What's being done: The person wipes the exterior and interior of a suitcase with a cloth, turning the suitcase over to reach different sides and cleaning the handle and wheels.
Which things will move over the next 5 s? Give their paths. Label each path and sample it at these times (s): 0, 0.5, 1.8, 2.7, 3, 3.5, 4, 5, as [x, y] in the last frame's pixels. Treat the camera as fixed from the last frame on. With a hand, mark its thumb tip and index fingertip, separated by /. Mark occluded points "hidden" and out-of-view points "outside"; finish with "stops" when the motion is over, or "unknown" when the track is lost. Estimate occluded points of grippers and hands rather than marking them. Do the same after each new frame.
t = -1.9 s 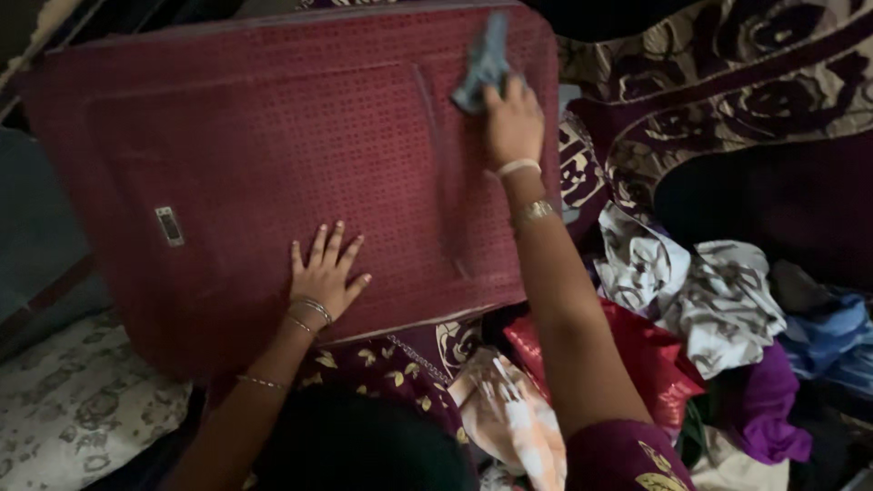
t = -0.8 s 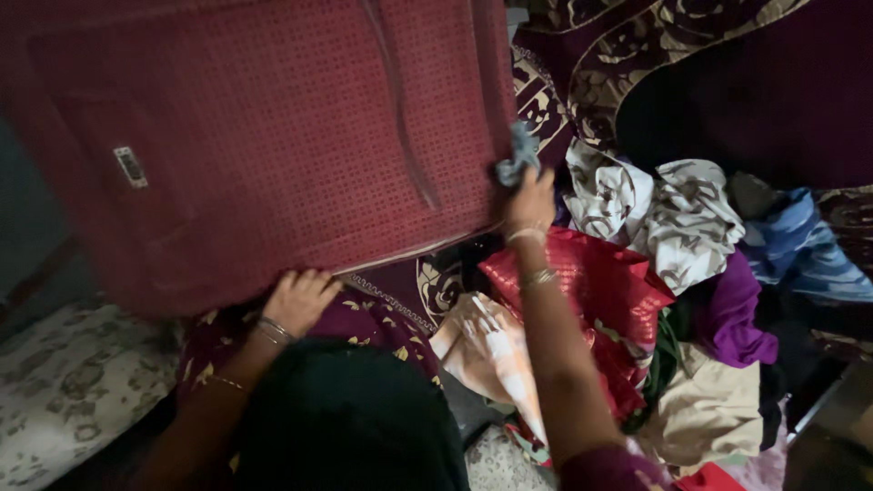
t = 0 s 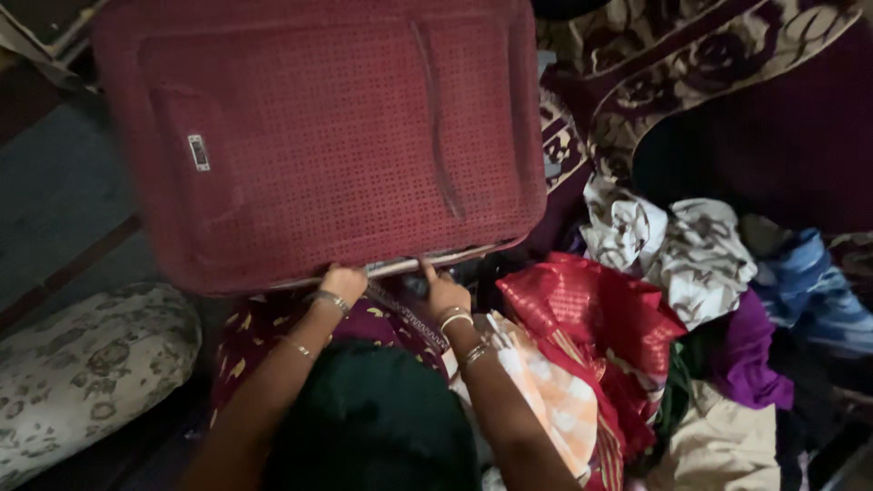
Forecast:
red fabric suitcase: [327, 143] [290, 224] [277, 195] [285, 186] [283, 178] [275, 199] [279, 182] [317, 190]
small blue-grey wiping cloth: [426, 284] [431, 260] [482, 107] [352, 201] [505, 135] [344, 194] [173, 268] [362, 233]
left hand: [357, 277]/[355, 276] [287, 252]/[282, 243] [257, 157]/[230, 119] [253, 141]/[230, 114] [250, 137]/[230, 108] [247, 174]/[243, 124] [281, 169]/[241, 101] [174, 164]/[114, 102]
right hand: [421, 299]/[426, 259] [422, 220]/[445, 195] [465, 120]/[500, 104] [368, 211]/[348, 210] [486, 159]/[519, 119] [359, 169]/[371, 177] [197, 287]/[168, 260] [360, 262]/[368, 229]

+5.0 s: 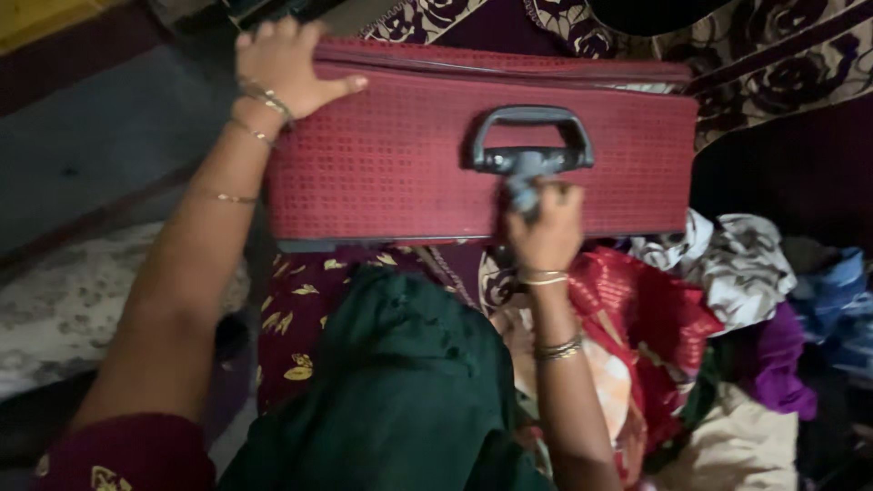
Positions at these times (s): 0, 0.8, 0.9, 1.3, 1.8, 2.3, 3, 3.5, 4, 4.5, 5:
red fabric suitcase: [477, 143] [461, 198] [458, 202] [458, 200] [470, 200] [475, 210] [482, 207] [480, 221] [470, 198] [400, 190] [379, 205]
small blue-grey wiping cloth: [527, 185] [476, 263] [508, 267] [299, 222] [357, 213] [426, 192] [329, 173] [493, 277] [524, 244] [559, 148] [573, 179]
left hand: [367, 97]/[322, 32] [350, 145]/[319, 87] [348, 151]/[318, 103] [336, 136]/[308, 102] [344, 139]/[316, 118] [347, 145]/[340, 133] [321, 139]/[333, 134] [404, 210]/[410, 148] [401, 186]/[403, 130] [394, 186]/[387, 102] [400, 225]/[390, 135]
right hand: [515, 212]/[537, 181] [455, 283]/[486, 264] [484, 279]/[519, 268] [300, 256]/[302, 230] [342, 248]/[346, 236] [418, 220]/[423, 203] [320, 203]/[326, 180] [474, 285]/[500, 272] [517, 262]/[533, 245] [547, 169]/[562, 164] [591, 173]/[600, 185]

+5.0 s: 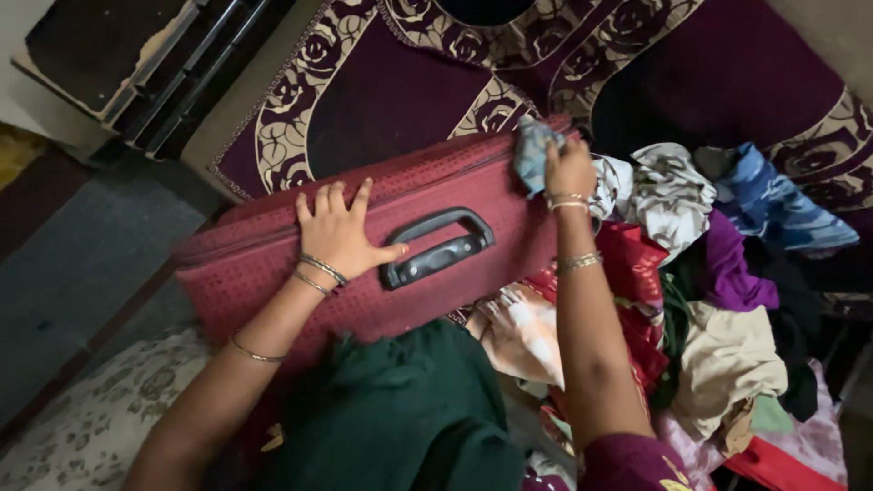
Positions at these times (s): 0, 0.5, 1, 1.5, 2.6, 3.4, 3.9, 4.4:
red fabric suitcase: [375, 245] [388, 239] [393, 232] [410, 209] [406, 214] [382, 204] [394, 218] [394, 205]
small blue-grey wiping cloth: [535, 153] [402, 179] [501, 166] [529, 256] [485, 248] [473, 199] [476, 151] [408, 146]
left hand: [400, 256]/[361, 180] [397, 248]/[359, 182] [423, 261]/[382, 191] [427, 303]/[433, 228] [410, 284]/[398, 239] [403, 259]/[392, 223] [382, 220]/[371, 206] [310, 158]/[300, 154]
right hand: [548, 142]/[560, 149] [420, 201]/[417, 172] [516, 198]/[508, 169] [537, 292]/[539, 259] [499, 257]/[504, 238] [476, 199]/[479, 186] [458, 159]/[466, 162] [419, 148]/[406, 150]

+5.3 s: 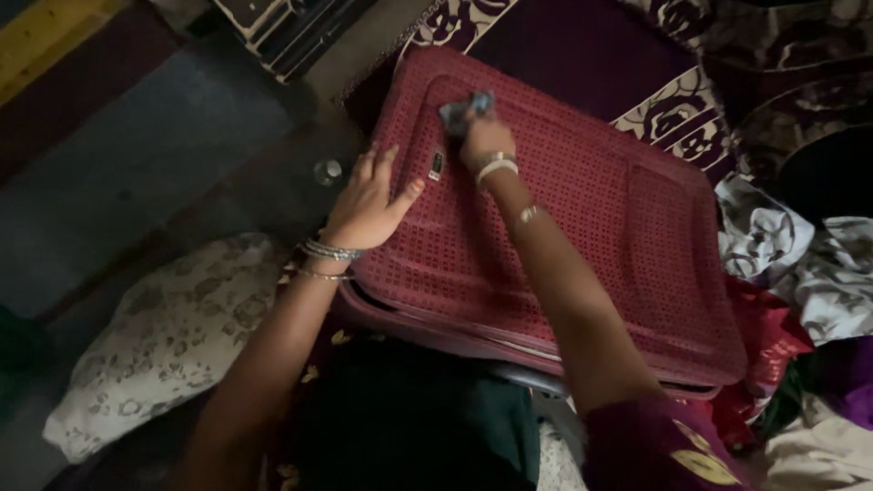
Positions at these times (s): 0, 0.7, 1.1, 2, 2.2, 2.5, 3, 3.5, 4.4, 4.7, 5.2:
red fabric suitcase: [546, 225] [536, 248] [524, 216] [521, 232] [524, 233] [522, 244] [492, 254] [503, 236] [492, 219] [571, 195] [536, 172]
small blue-grey wiping cloth: [465, 113] [412, 108] [385, 256] [467, 284] [368, 241] [471, 273] [583, 332] [709, 403] [646, 403] [717, 443] [585, 416]
left hand: [420, 185]/[389, 144] [333, 159]/[362, 155] [322, 123]/[364, 119] [326, 130]/[371, 133] [327, 123]/[368, 126] [407, 219]/[395, 200] [498, 330]/[514, 298] [413, 296]/[409, 233] [303, 186]/[297, 158] [334, 142]/[338, 89] [331, 156]/[309, 112]
right hand: [471, 145]/[471, 123] [421, 141]/[406, 112] [420, 280]/[401, 259] [450, 288]/[459, 266] [379, 260]/[379, 232] [482, 295]/[481, 271] [567, 355]/[576, 347] [714, 396]/[724, 392] [676, 370]/[664, 364] [781, 438]/[789, 405] [593, 382]/[598, 391]

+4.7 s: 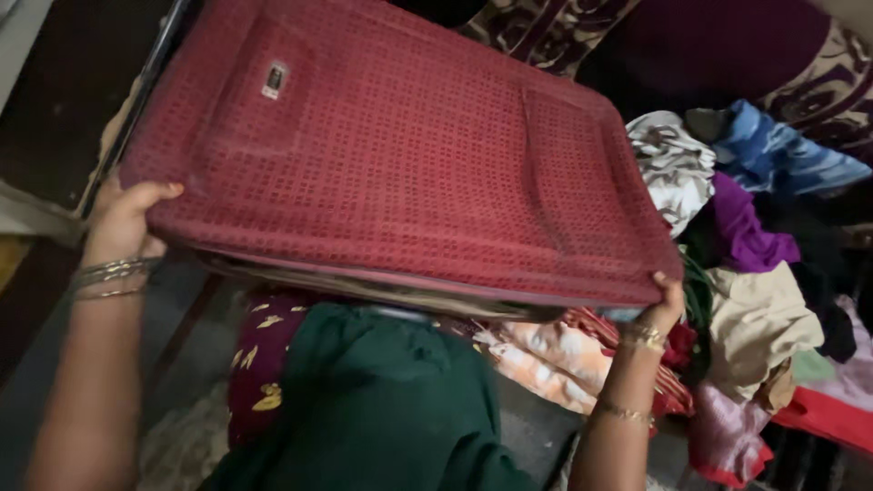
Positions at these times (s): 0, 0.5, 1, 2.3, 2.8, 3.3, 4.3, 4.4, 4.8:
red fabric suitcase: [396, 157] [398, 174] [415, 167] [442, 174] [445, 188] [453, 185] [439, 193] [421, 183] [433, 181]
small blue-grey wiping cloth: [628, 314] [543, 364] [576, 177] [600, 357] [484, 180] [671, 234] [597, 201] [602, 193] [575, 201]
left hand: [171, 190]/[161, 148] [208, 233]/[173, 203] [294, 32]/[251, 6] [347, 181]/[325, 147] [379, 183]/[364, 133] [387, 202]/[373, 157] [397, 217]/[381, 184] [401, 223]/[394, 188] [400, 208]/[396, 167]
right hand: [662, 281]/[657, 255] [533, 330]/[545, 338] [586, 148]/[613, 140] [607, 331]/[614, 310] [453, 230]/[449, 191] [647, 257]/[669, 242] [603, 227]/[608, 211] [589, 230]/[604, 218] [587, 248]/[590, 235]

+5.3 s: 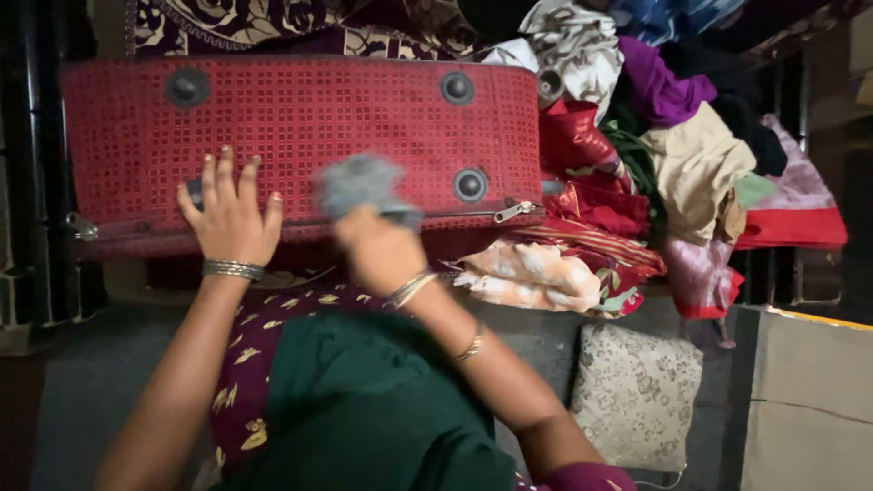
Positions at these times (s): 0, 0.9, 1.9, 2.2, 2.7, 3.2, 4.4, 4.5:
red fabric suitcase: [307, 157] [330, 132] [324, 148] [327, 144] [325, 154] [342, 160] [291, 105] [287, 91]
small blue-grey wiping cloth: [363, 190] [430, 98] [431, 153] [290, 171] [472, 205] [564, 237] [523, 118] [516, 145]
left hand: [278, 195]/[253, 158] [254, 219]/[234, 172] [141, 225]/[67, 192] [142, 226]/[80, 199] [153, 249]/[98, 224] [171, 244]/[132, 225] [140, 273]/[140, 275] [154, 280]/[168, 272]
right hand: [359, 246]/[346, 232] [457, 118]/[473, 56] [437, 195]/[426, 170] [287, 212]/[264, 191] [466, 231]/[465, 222] [547, 244]/[548, 235] [515, 147]/[518, 138] [513, 189]/[512, 170]

